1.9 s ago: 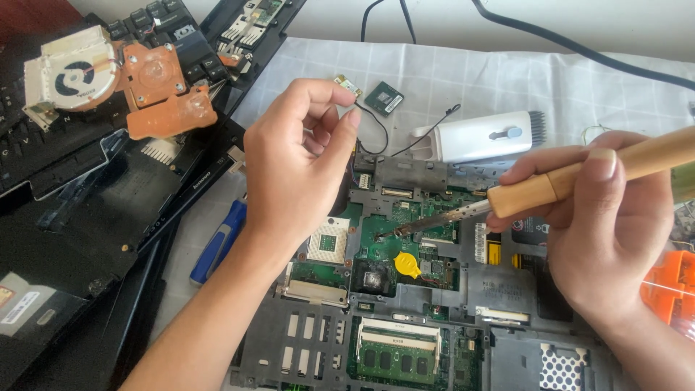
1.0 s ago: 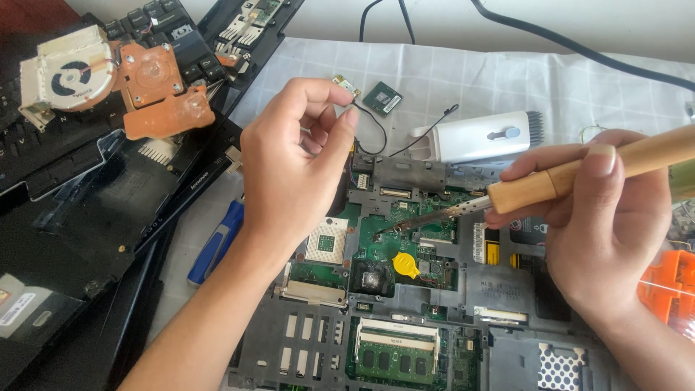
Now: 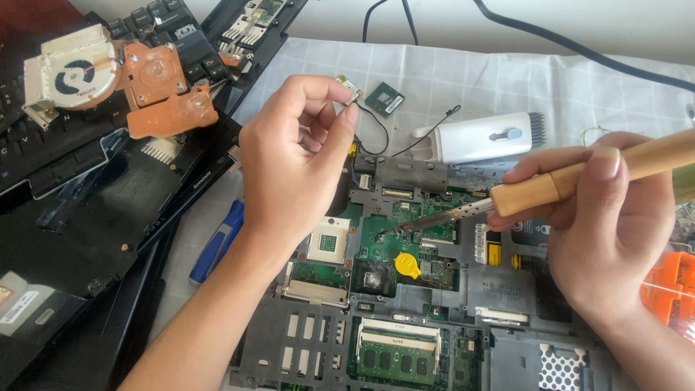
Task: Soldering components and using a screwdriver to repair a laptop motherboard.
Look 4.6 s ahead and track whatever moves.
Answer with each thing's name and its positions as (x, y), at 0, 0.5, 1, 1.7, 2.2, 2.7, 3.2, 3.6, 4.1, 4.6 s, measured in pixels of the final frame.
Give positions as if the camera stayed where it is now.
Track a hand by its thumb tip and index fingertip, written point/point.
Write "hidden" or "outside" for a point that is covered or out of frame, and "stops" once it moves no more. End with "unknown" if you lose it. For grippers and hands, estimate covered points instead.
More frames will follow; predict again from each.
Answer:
wooden-handled soldering iron: (533, 192) (533, 196) (537, 197) (540, 198) (538, 194) (546, 194) (542, 195) (541, 197) (546, 196) (548, 197)
right hand: (606, 151)/(593, 163) (604, 159)/(592, 168) (610, 158)/(598, 171) (613, 158)/(600, 170) (609, 155)/(598, 167) (613, 157)/(598, 170) (613, 158)/(600, 176) (612, 161)/(599, 175) (621, 158)/(604, 173) (622, 156)/(603, 175)

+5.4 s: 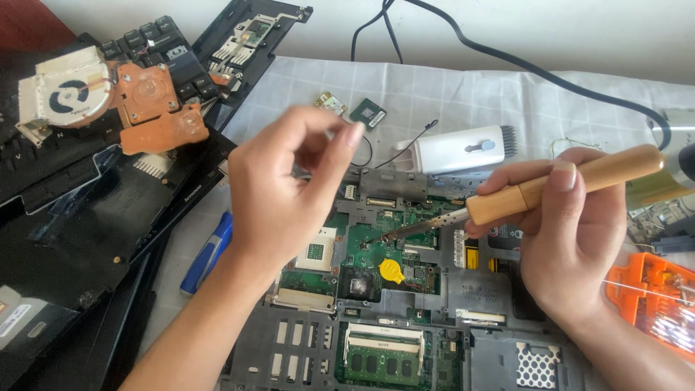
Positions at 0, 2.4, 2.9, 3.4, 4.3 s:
wooden-handled soldering iron: (506, 202) (511, 199) (514, 196) (510, 192) (493, 209)
right hand: (564, 167)/(554, 180) (563, 158)/(544, 174) (575, 153)/(547, 183) (575, 157)/(556, 173) (553, 177)/(538, 194)

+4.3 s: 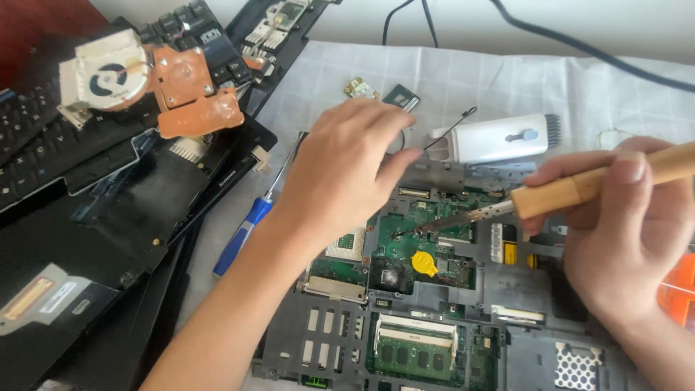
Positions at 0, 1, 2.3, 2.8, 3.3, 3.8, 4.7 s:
blue-handled screwdriver: (256, 213) (256, 213) (256, 213) (256, 213) (256, 213) (256, 211) (292, 256)
left hand: (417, 151)/(412, 121) (384, 103)/(379, 104) (408, 127)/(399, 136) (408, 128)/(399, 136) (407, 125)/(397, 133) (267, 239)/(259, 198) (250, 275)/(301, 242)
right hand: (629, 161)/(604, 181) (621, 157)/(598, 167) (620, 151)/(598, 168) (621, 149)/(606, 166) (621, 150)/(602, 166) (649, 156)/(616, 162) (646, 152)/(607, 159)

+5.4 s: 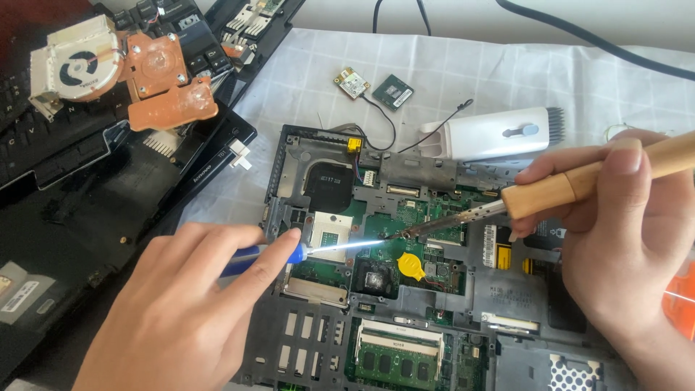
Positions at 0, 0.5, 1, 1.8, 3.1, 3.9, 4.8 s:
wooden-handled soldering iron: (546, 192) (546, 196) (546, 195) (549, 196) (547, 197) (645, 171) (640, 173)
blue-handled screwdriver: (282, 254) (280, 254) (280, 257) (282, 256) (280, 256) (360, 198) (379, 187)
left hand: (235, 278)/(292, 241) (231, 278)/(289, 242) (222, 279)/(286, 246) (229, 277)/(288, 245) (233, 277)/(286, 242) (382, 173)/(354, 164) (390, 156)/(345, 174)
right hand: (624, 147)/(579, 184) (629, 150)/(582, 177) (625, 150)/(552, 184) (633, 149)/(571, 178) (630, 153)/(575, 173) outside outside

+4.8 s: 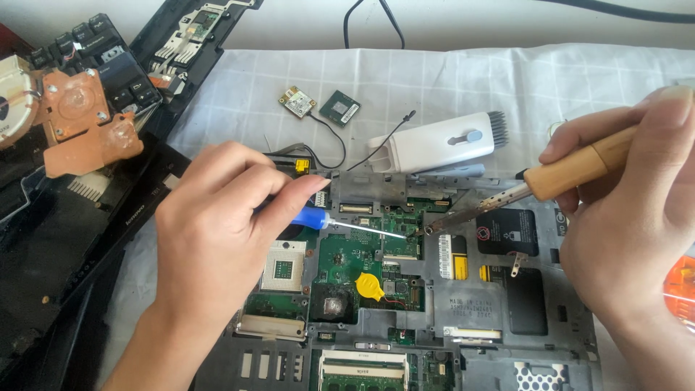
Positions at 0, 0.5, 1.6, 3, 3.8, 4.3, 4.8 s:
wooden-handled soldering iron: (566, 172) (569, 173) (577, 172) (584, 186) stops
right hand: (677, 107)/(612, 142) (687, 108)/(622, 133) (690, 105)/(575, 162) outside/(662, 131) outside/(663, 129) outside/(662, 131) outside/(657, 133)

